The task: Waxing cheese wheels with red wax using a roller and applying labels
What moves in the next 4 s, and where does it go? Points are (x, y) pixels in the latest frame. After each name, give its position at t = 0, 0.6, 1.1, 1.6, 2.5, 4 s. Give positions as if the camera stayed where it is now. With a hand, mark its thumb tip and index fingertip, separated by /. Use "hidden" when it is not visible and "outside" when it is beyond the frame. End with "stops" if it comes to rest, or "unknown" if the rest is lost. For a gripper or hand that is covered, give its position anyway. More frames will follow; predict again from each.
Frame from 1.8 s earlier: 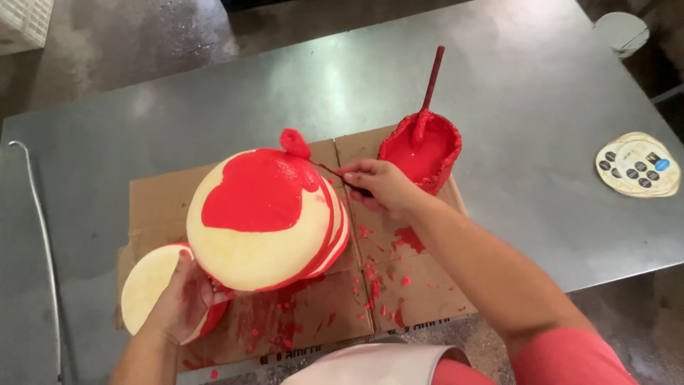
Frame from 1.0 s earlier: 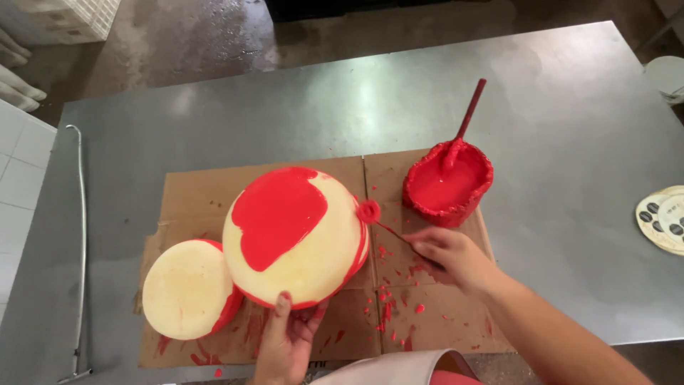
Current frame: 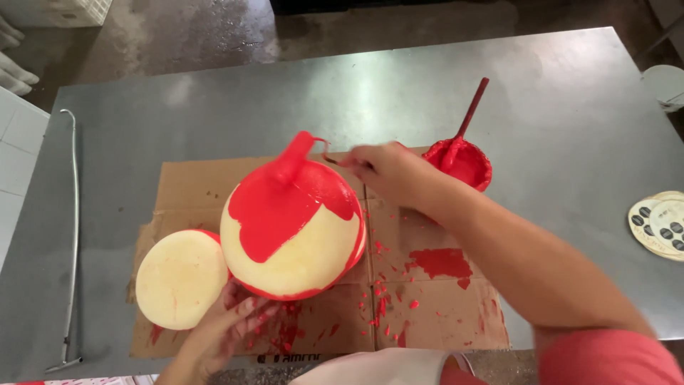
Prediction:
small paint roller coated in red wax: (293, 156) (355, 181) (379, 234) (365, 197) (381, 234) (370, 214)
left hand: (257, 300)/(253, 266) (251, 296)/(265, 270) (329, 301)/(327, 282) (306, 320)/(299, 297) (258, 287)/(276, 265) (277, 309)/(255, 260)
right hand: (357, 168)/(346, 171) (403, 214)/(393, 214) (429, 269)/(414, 266) (433, 228)/(423, 232) (427, 278)/(410, 268) (424, 256)/(411, 239)

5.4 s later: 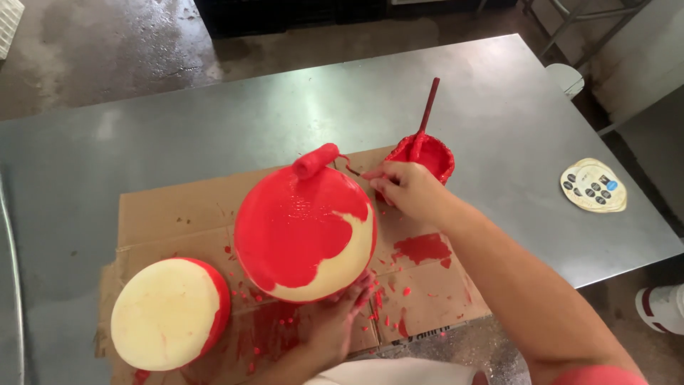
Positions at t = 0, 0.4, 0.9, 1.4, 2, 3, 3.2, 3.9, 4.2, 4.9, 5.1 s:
small paint roller coated in red wax: (316, 161) (385, 219) (387, 233) (366, 186) (328, 186) (384, 238) (384, 201) (287, 286) (310, 295) (262, 255) (250, 221)
left hand: (359, 282)/(363, 275) (373, 267)/(379, 265) (301, 301)/(288, 282) (200, 260)/(224, 261) (209, 294)/(239, 291) (264, 317)/(275, 293) (263, 321)/(276, 298) (216, 361)/(231, 338) (199, 374)/(215, 350) (235, 373)/(247, 355) (257, 367)/(269, 351)
right hand: (381, 181)/(364, 181) (437, 245)/(425, 243) (426, 273)/(415, 269) (422, 229)/(406, 217) (389, 223)/(372, 204) (419, 291)/(408, 280) (403, 258)/(398, 251) (324, 344)/(313, 331) (356, 358)/(341, 347) (329, 314)/(309, 302) (318, 263)/(303, 243)

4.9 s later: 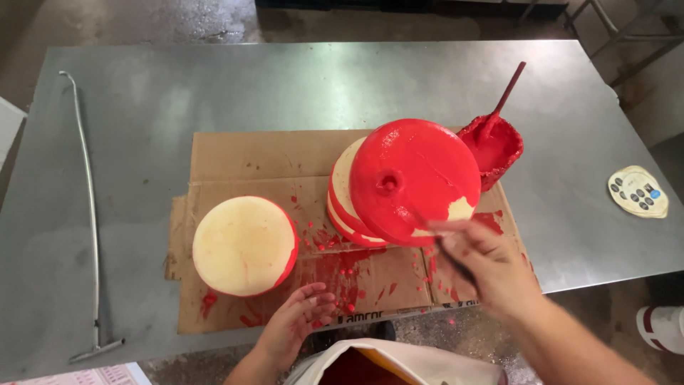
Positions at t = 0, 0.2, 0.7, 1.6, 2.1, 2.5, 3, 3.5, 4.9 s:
small paint roller coated in red wax: (387, 184) (377, 152) (472, 224) (467, 203) (462, 192) (364, 176) (436, 222) (467, 170) (371, 149)
left hand: (316, 302)/(323, 289) (338, 299)/(344, 288) (342, 304)/(349, 294) (361, 313)/(364, 302) (366, 310)/(369, 298) (372, 306)/(375, 295) (363, 302)/(368, 292) (369, 304)/(372, 294) (351, 297)/(358, 289)
right hand: (449, 242)/(429, 230) (439, 197)/(424, 178) (549, 256)/(534, 243) (540, 227)/(522, 215) (535, 214)/(512, 205) (428, 196)/(408, 182) (513, 254)/(496, 234) (534, 207)/(515, 197) (444, 159)/(423, 152)

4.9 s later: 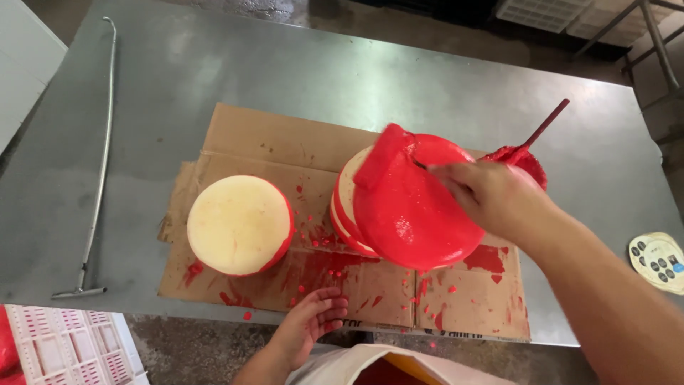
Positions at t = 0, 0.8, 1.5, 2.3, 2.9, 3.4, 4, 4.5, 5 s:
small paint roller coated in red wax: (381, 156) (419, 257) (460, 278) (499, 286) (370, 208) (535, 263) (412, 176) (527, 172) (225, 231)
left hand: (329, 300)/(338, 293) (312, 302)/(322, 295) (292, 302)/(302, 296) (281, 307)/(292, 299) (292, 312)/(303, 304) (288, 308)/(299, 301) (298, 307)/(308, 300) (324, 312)/(328, 302) (238, 336)/(247, 324)
right hand: (453, 183)/(433, 171) (487, 306)/(476, 289) (512, 342)/(499, 329) (553, 353)/(538, 344) (388, 282)/(387, 265) (570, 341)/(565, 326) (507, 170)/(471, 165) (601, 214)/(586, 197) (282, 264)/(267, 250)

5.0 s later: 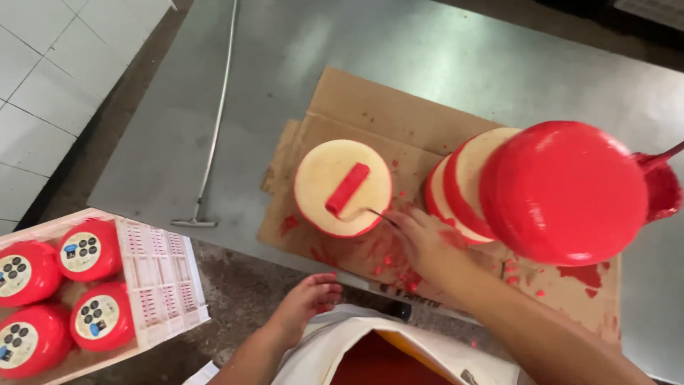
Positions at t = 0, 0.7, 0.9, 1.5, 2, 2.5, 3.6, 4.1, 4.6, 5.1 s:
small paint roller coated in red wax: (347, 188) (336, 157) (358, 169) (383, 171) (389, 167) (491, 178) (623, 205) (656, 191) (571, 269) (496, 157)
left hand: (328, 288)/(333, 280) (287, 279)/(295, 274) (286, 273)/(294, 267) (284, 244)/(288, 239) (306, 258)/(311, 255) (326, 260)/(332, 258) (362, 261)/(367, 259) (386, 263)/(391, 262) (360, 263)/(366, 260) (331, 258)/(338, 255)
right hand: (397, 229)/(384, 213) (374, 203)/(357, 181) (383, 209)/(383, 196) (399, 212)/(394, 197) (405, 206)/(401, 201) (543, 257)/(538, 230) outside/(667, 256) outside (672, 322)/(636, 324) (497, 226)/(496, 214)

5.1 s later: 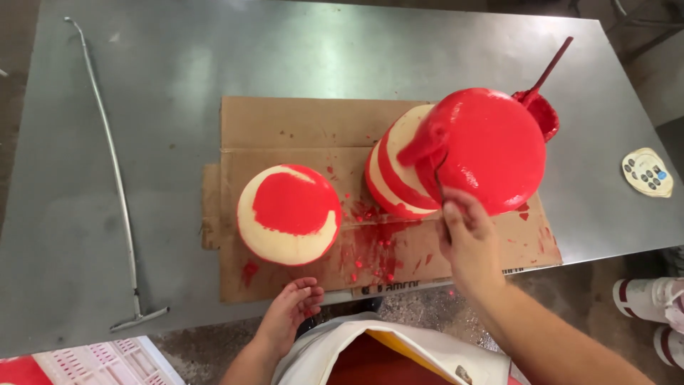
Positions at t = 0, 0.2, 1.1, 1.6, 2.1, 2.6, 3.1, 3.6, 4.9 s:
small paint roller coated in red wax: (423, 144) (451, 78) (373, 218) (274, 228) (333, 195) (283, 163) (318, 167) (345, 235) (336, 208)
pale cheese wheel partly waxed red: (289, 214) (289, 214) (289, 214) (289, 214) (289, 214) (289, 214) (289, 214) (293, 212) (291, 237)
left hand: (308, 290)/(313, 284) (295, 300)/(301, 294) (279, 307)/(284, 300) (266, 324)/(272, 317) (248, 302)/(250, 293) (251, 281)/(241, 274) (228, 241)/(224, 237) (255, 183)/(258, 184) (222, 263)/(249, 259)
right hand: (447, 205)/(442, 194) (493, 153)/(484, 137) (437, 278)/(423, 263) (331, 271)/(311, 251) (353, 232)/(357, 227) (311, 186)/(314, 183) (341, 190)/(338, 186) (371, 272)/(366, 268) (355, 255)/(353, 247)

